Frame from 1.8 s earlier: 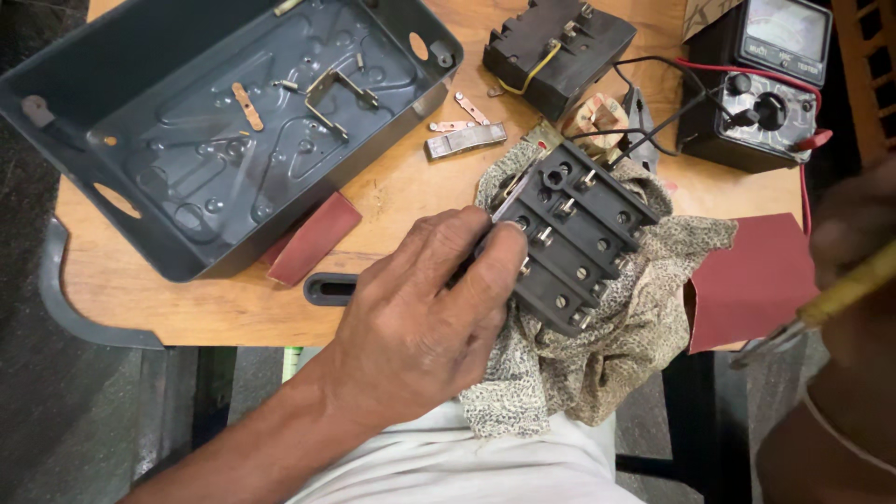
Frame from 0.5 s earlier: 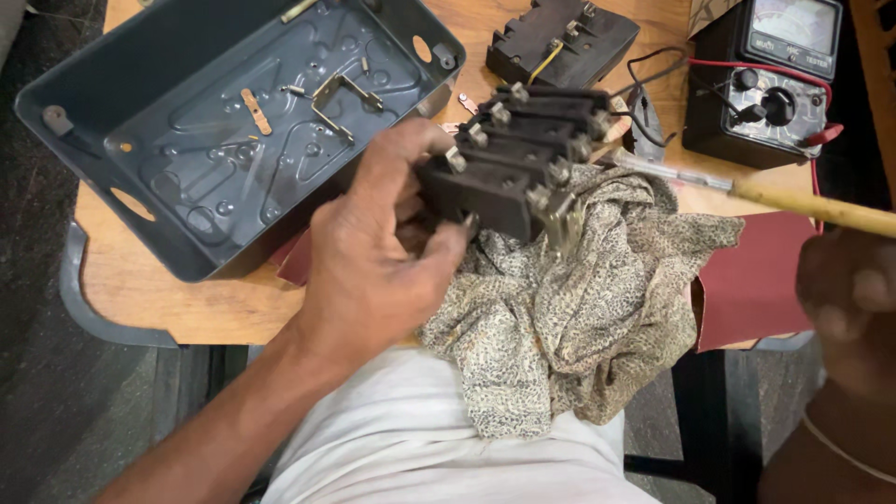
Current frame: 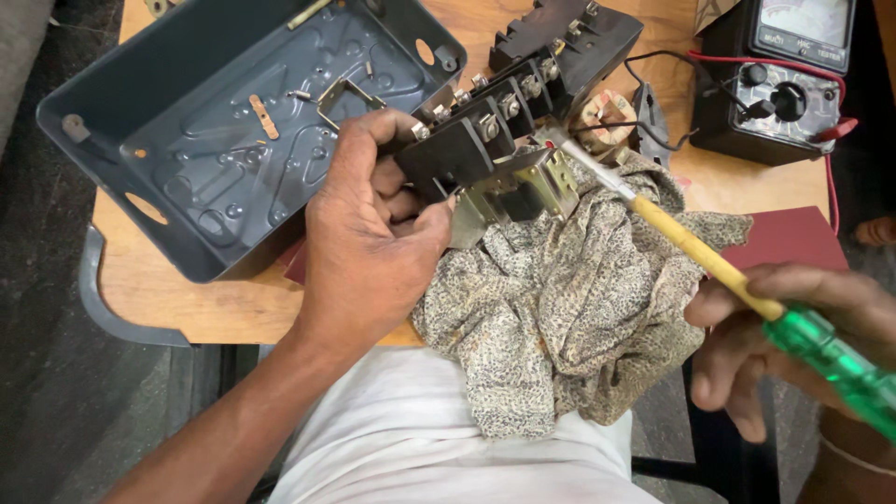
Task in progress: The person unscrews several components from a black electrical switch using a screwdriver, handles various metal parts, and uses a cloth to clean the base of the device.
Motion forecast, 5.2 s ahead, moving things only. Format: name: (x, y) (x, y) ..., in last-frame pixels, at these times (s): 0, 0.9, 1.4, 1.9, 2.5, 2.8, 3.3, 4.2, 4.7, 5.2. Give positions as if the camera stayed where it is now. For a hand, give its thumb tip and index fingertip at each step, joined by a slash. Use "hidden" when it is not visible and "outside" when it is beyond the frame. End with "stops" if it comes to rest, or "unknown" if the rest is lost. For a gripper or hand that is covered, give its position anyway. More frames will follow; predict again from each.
black electrical switch with metal base: (493, 151) (492, 155) (507, 125) (474, 0) outside (472, 5) (475, 10) stops
yellow and green screwdriver: (728, 276) (613, 288) (623, 282) (593, 248) (578, 250) (575, 249) (575, 247) (577, 244) stops
left hand: (450, 205)/(420, 130) (450, 206)/(420, 139) (463, 191)/(416, 109) (422, 110)/(342, 1) (421, 100)/outside (426, 104)/outside (426, 109)/outside (426, 119)/(343, 1) (436, 124)/(351, 23) (433, 120)/(346, 21)
right hand: (863, 344)/(749, 278) (646, 346)/(647, 297) (650, 342)/(641, 296) (624, 316)/(619, 264) (607, 314)/(600, 267) (602, 313)/(598, 268) (609, 310)/(598, 264) (604, 309)/(617, 267) (599, 302)/(622, 258) (606, 302)/(612, 262)

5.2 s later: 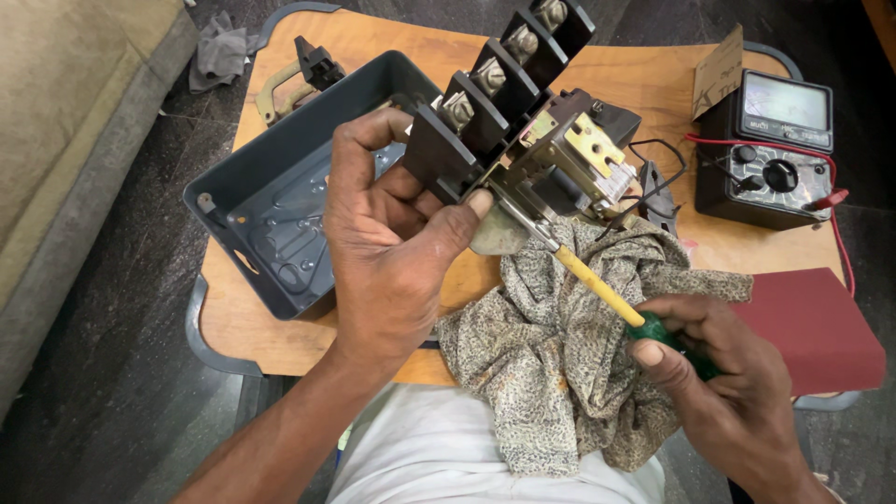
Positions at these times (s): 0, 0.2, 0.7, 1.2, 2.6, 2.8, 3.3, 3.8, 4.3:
black electrical switch with metal base: (514, 132) (514, 133) (515, 135) (511, 135) (509, 148) (503, 147) (505, 152) (508, 153) (501, 143)

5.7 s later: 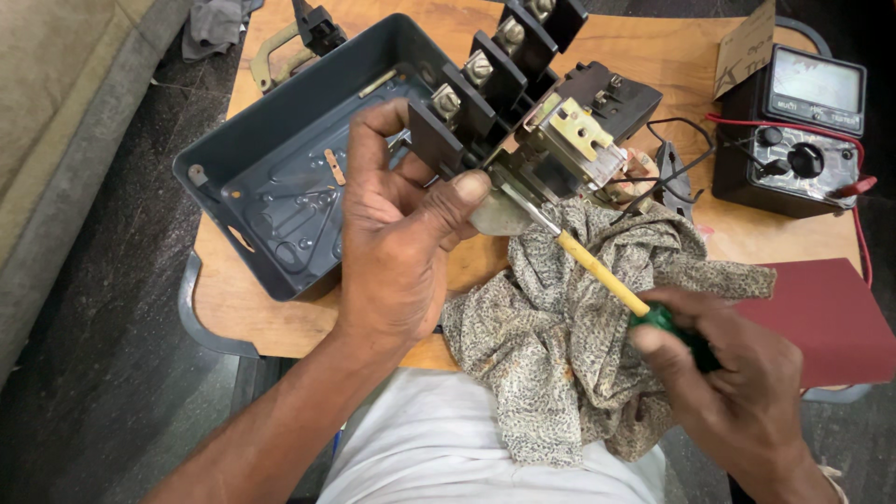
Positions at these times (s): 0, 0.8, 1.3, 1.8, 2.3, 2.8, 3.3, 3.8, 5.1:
black electrical switch with metal base: (511, 112) (512, 111) (508, 113) (510, 115) (511, 120) (508, 119) (497, 126) (540, 181) (598, 299)
yellow and green screwdriver: (615, 286) (614, 285) (614, 282) (611, 284) (611, 288) (608, 281) (672, 313) (650, 297) (760, 335)
left hand: (475, 181)/(427, 114) (471, 178)/(427, 114) (460, 171)/(425, 117) (462, 173)/(429, 117) (463, 175)/(428, 119) (471, 174)/(431, 125) (470, 179)/(436, 134) (495, 229)/(467, 172) (512, 315)/(533, 245)
right hand: (641, 327)/(647, 303) (632, 334)/(644, 299) (638, 328)/(663, 302) (642, 327)/(652, 306) (640, 328)/(645, 295) (628, 338)/(662, 300) (722, 354)/(731, 323) (702, 339)/(712, 299) (759, 324)/(773, 280)

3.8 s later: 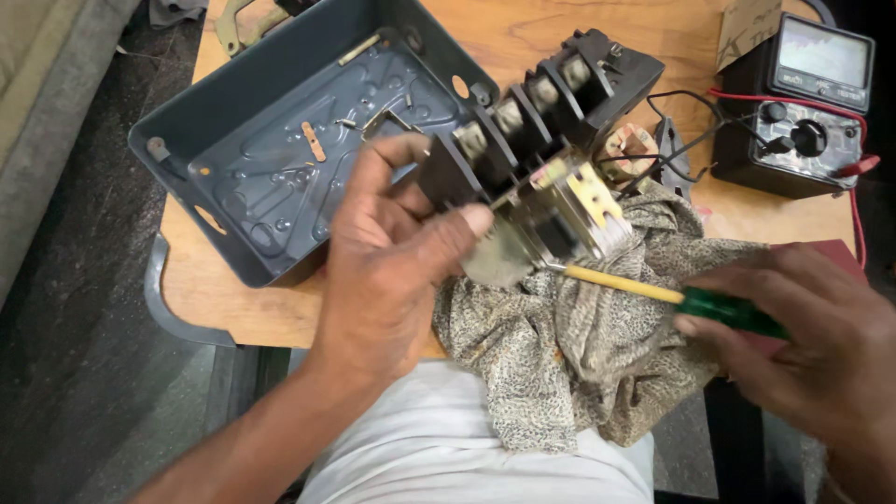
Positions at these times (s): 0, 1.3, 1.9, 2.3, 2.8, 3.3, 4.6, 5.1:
black electrical switch with metal base: (526, 168) (587, 295) (603, 312) (600, 307) (590, 307) (595, 311) (565, 318) (574, 321)
yellow and green screwdriver: (637, 287) (744, 323) (684, 304) (684, 304) (684, 304) (684, 304) hidden hidden
small cream-coloured rod: (358, 49) (358, 49) (358, 49) (359, 54) (359, 62) (360, 70) hidden (522, 210)
left hand: (478, 220)/(447, 157) (496, 311)/(519, 238) (509, 329)/(541, 249) (504, 324)/(531, 253) (498, 318)/(511, 241) (502, 325)/(508, 243) (482, 315)/(522, 206) (491, 318)/(540, 224)
right hand: (689, 329)/(700, 288) (744, 313)/(759, 268) (423, 66)/(418, 41) (404, 54)/(392, 45) (372, 62)/(374, 58) (405, 91)/(414, 76) (542, 249)/(560, 211) (542, 242)/(531, 151)

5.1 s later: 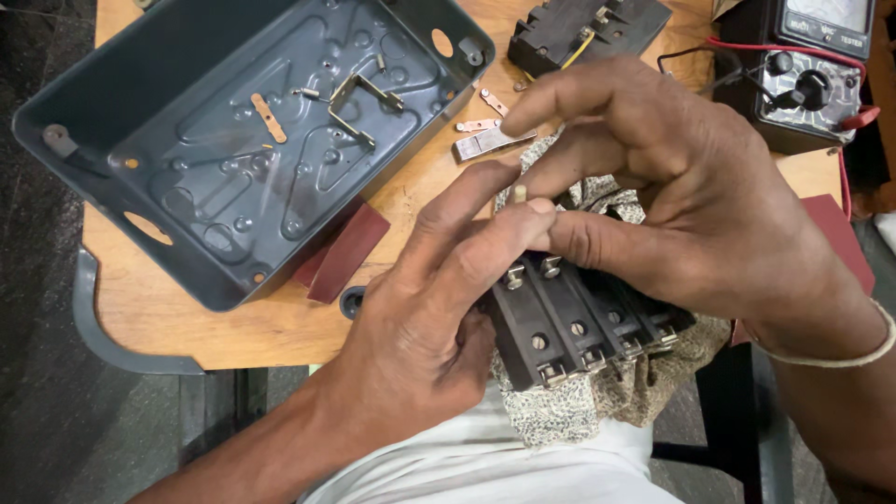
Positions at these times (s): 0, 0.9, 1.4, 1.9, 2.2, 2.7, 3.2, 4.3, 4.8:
black electrical switch with metal base: (577, 319) (559, 257) (543, 230) (546, 190) (582, 111) outside outside outside outside
yellow and green screwdriver: hidden (687, 274) (631, 255) (678, 248) (744, 252) (682, 262) (563, 217) (552, 217) (549, 211)
small cream-coloured rod: (519, 195) (480, 156) (454, 156) (453, 135) (457, 20) hidden hidden outside outside
left hand: (477, 314)/(541, 211) (461, 284)/(507, 171) (495, 269)/(481, 171) (512, 236)/(484, 140) (525, 180)/(502, 74) outside outside (358, 3)/outside (363, 9)/outside
right hand: (538, 229)/(526, 121) (657, 283)/(673, 249) (656, 289)/(656, 245) (719, 284)/(706, 239) (793, 287)/(783, 265) (723, 304)/(719, 269) (605, 291)/(615, 221) (625, 284)/(592, 231) (630, 268)/(586, 233)

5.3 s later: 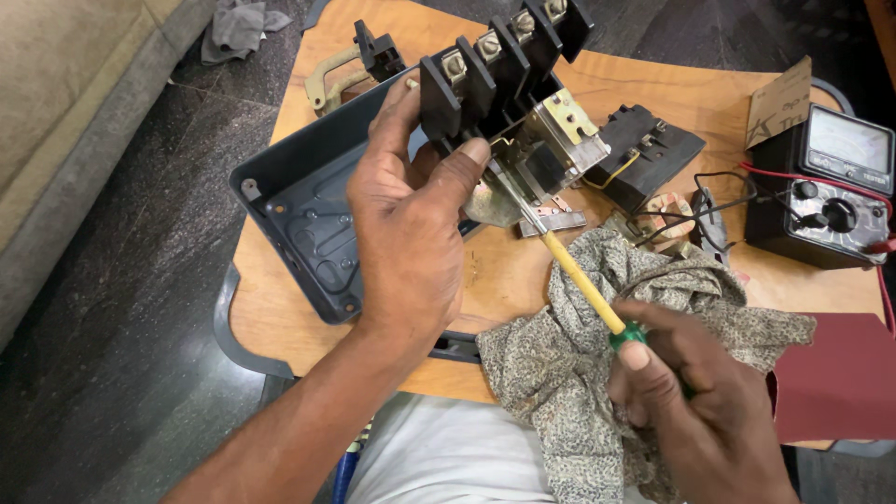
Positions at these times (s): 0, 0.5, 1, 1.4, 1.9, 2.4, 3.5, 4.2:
left hand: (480, 148)/(462, 85) (478, 151)/(449, 77) (477, 151)/(444, 76) (478, 149)/(443, 77) stops
right hand: (631, 358)/(625, 317) (618, 358)/(635, 329) (635, 349)/(624, 328) (629, 352)/(617, 329) (616, 355)/(640, 320) (616, 348)/(639, 327) (606, 354)/(623, 314) (615, 344)/(615, 306)

